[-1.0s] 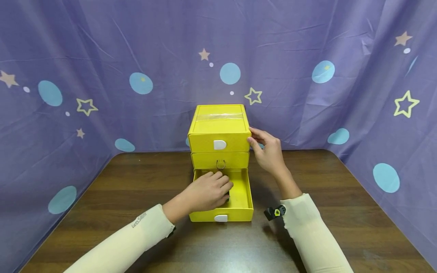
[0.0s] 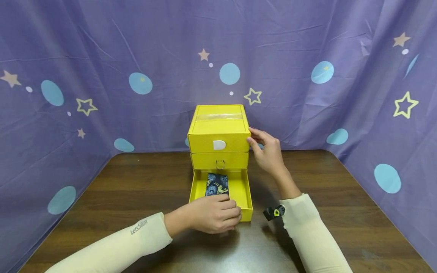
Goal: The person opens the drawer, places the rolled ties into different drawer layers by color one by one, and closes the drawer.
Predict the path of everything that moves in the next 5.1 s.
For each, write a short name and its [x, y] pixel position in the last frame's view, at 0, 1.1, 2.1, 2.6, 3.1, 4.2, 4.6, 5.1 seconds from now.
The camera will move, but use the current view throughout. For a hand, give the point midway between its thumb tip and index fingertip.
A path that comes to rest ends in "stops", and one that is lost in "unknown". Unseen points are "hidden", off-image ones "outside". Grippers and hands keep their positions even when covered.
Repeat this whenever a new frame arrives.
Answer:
yellow drawer with white handle: [221, 207] [221, 207] [220, 204] [220, 202] [220, 201] [220, 195] [220, 193] [220, 190]
rolled dark blue floral tie: [217, 187] [216, 188] [216, 187] [217, 186] [217, 184] [217, 180] stops
left hand: [233, 221] [220, 226] [221, 222] [222, 221] [222, 218] [222, 209] [222, 205] [223, 202]

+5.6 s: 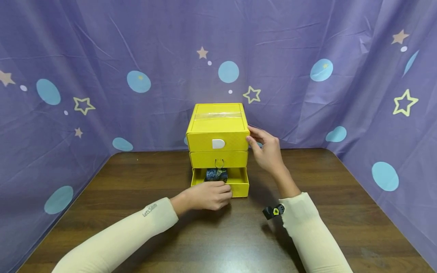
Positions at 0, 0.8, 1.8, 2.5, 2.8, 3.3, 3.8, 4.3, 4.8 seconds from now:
yellow drawer with white handle: [220, 187] [220, 184] [219, 179] [220, 178] stops
left hand: [222, 198] [221, 192] [220, 186] [220, 184] [220, 183] stops

